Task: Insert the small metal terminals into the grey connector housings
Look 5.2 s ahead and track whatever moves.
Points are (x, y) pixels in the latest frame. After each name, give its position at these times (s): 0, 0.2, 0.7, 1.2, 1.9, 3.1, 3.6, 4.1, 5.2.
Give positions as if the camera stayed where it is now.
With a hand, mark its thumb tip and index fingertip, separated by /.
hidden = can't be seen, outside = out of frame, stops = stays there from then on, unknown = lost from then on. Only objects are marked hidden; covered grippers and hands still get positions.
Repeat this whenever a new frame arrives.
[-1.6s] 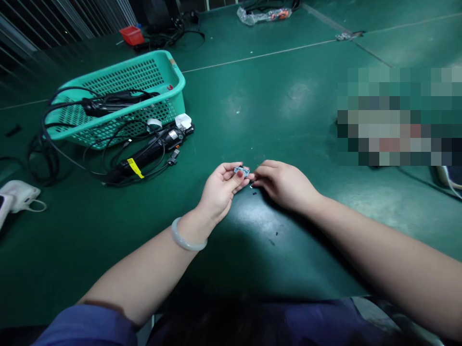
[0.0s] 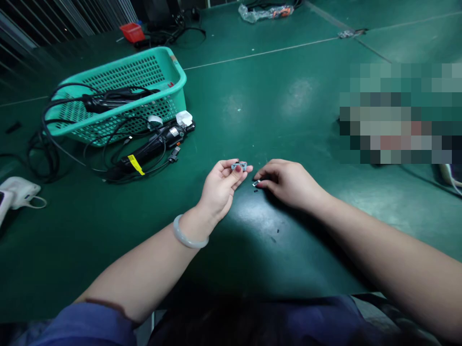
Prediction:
grey connector housing: (239, 166) (240, 167) (246, 172) (248, 172) (241, 167) (251, 178) (243, 170) (171, 193) (176, 182)
left hand: (243, 166)/(237, 163) (244, 167)/(237, 164) (258, 176)/(241, 170) (259, 178)/(243, 170) (246, 169)/(237, 166) (263, 184)/(249, 173) (250, 171)/(241, 166) (172, 189)/(167, 188) (177, 180)/(180, 178)
right hand: (260, 182)/(256, 181) (259, 187)/(256, 189) (258, 179)/(257, 177) (259, 177)/(256, 175) (259, 181)/(252, 187) (263, 172)/(259, 179) (267, 161)/(260, 167) (260, 164)/(258, 171) (258, 165)/(255, 172)

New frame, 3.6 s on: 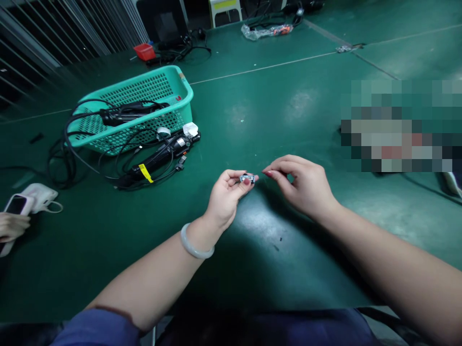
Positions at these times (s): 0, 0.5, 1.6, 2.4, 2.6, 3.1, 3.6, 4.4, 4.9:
grey connector housing: (246, 179) (178, 200) (182, 189) (234, 171) (237, 173) (241, 176) (244, 177) (251, 181) (252, 182)
left hand: (253, 179)/(244, 175) (179, 196)/(174, 195) (184, 188)/(186, 185) (234, 167)/(234, 163) (240, 171)/(237, 167) (247, 176)/(243, 169) (253, 182)/(248, 169) (257, 188)/(254, 169) (255, 187)/(254, 170)
right hand: (269, 170)/(262, 176) (263, 173)/(261, 179) (261, 174)/(258, 180) (258, 180)/(247, 178) (257, 183)/(249, 178) (265, 174)/(258, 179) (263, 181)/(258, 183) (261, 179)/(255, 169) (262, 180)/(255, 170)

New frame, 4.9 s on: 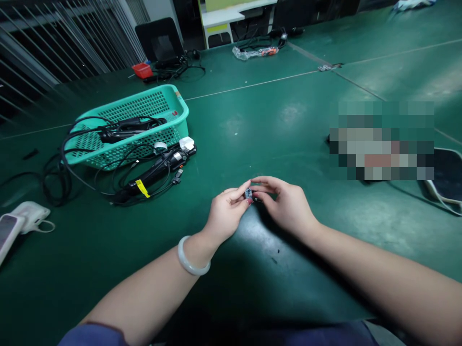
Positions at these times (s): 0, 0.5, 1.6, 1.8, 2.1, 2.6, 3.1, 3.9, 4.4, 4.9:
left hand: (251, 200)/(250, 182) (256, 203)/(253, 185) (245, 190)/(243, 182) (248, 190)/(242, 183) (253, 194)/(243, 182) (252, 193)/(247, 185) (252, 194)/(248, 182) (252, 195)/(247, 185) (255, 198)/(250, 186) (259, 204)/(252, 190)
right hand: (258, 192)/(250, 183) (256, 192)/(253, 183) (262, 185)/(259, 190) (260, 187)/(256, 188) (259, 189)/(254, 185) (260, 190)/(251, 187) (258, 190)/(251, 187) (257, 190)/(253, 188) (256, 193)/(251, 190) (255, 195)/(249, 193)

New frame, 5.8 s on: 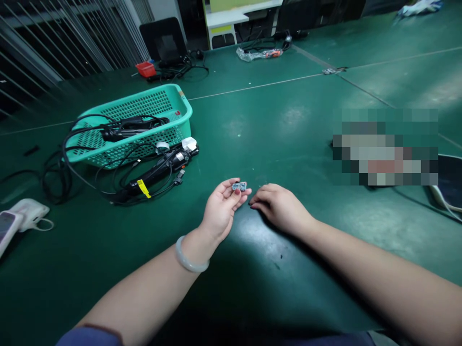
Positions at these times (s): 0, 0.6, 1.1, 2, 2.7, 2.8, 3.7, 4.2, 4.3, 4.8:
grey connector housing: (240, 186) (247, 192) (250, 194) (248, 197) (249, 199) (250, 199) (247, 192) (246, 193) (248, 193) (250, 196)
small metal terminal: (250, 203) (260, 193) (263, 191) hidden hidden hidden hidden hidden hidden hidden
left hand: (241, 189)/(237, 181) (253, 195)/(247, 186) (255, 198)/(248, 189) (259, 202)/(245, 193) (263, 206)/(248, 195) (264, 206)/(247, 195) (254, 196)/(242, 189) (255, 198)/(243, 190) (256, 198)/(244, 191) (258, 200)/(246, 193)
right hand: (254, 203)/(250, 206) (266, 193)/(261, 191) (271, 189)/(262, 190) (261, 196)/(248, 193) (257, 196)/(252, 197) (257, 196)/(254, 198) (265, 202)/(264, 200) (260, 200)/(258, 205) (260, 197)/(259, 200) (261, 195)/(262, 200)

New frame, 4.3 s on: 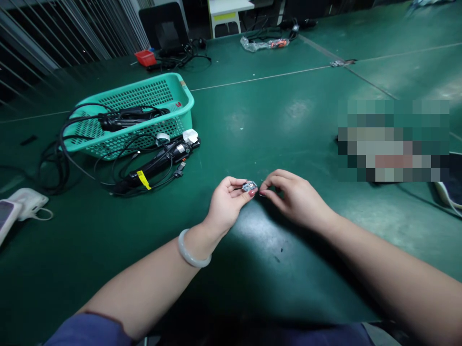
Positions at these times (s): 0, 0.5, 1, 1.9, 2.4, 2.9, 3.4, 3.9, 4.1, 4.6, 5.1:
right hand: (261, 191)/(261, 194) (262, 189)/(263, 194) (263, 187)/(265, 193) (265, 187)/(262, 193) (264, 192)/(260, 192) (264, 192)/(259, 191) (265, 191)/(261, 188) (264, 190)/(259, 196) (263, 186)/(255, 191) (259, 185)/(253, 188) (261, 186)/(260, 190)

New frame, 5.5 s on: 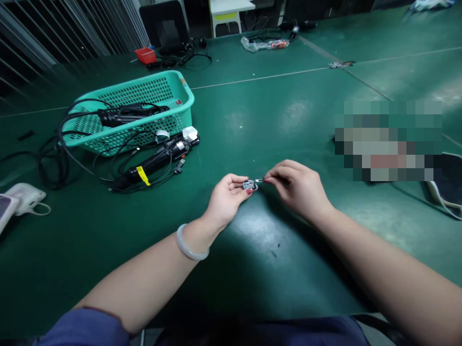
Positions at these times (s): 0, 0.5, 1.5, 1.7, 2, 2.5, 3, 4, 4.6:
grey connector housing: (249, 185) (248, 186) (185, 196) (165, 203) (172, 207) (175, 194) (247, 173) (247, 185) (255, 186)
small metal terminal: (259, 181) hidden hidden hidden (183, 207) (197, 199) hidden hidden hidden
left hand: (256, 189)/(247, 181) (256, 191)/(247, 182) (181, 195)/(183, 192) (170, 203)/(169, 198) (180, 210)/(175, 205) (180, 194)/(182, 190) (247, 171)/(252, 168) (246, 183)/(250, 178) (260, 191)/(260, 177)
right hand: (269, 176)/(266, 182) (260, 183)/(256, 185) (263, 177)/(258, 180) (263, 177)/(258, 181) (262, 178)/(257, 182) (261, 179)/(256, 184) (265, 184)/(255, 185) (261, 181)/(256, 177) (258, 185)/(259, 189)

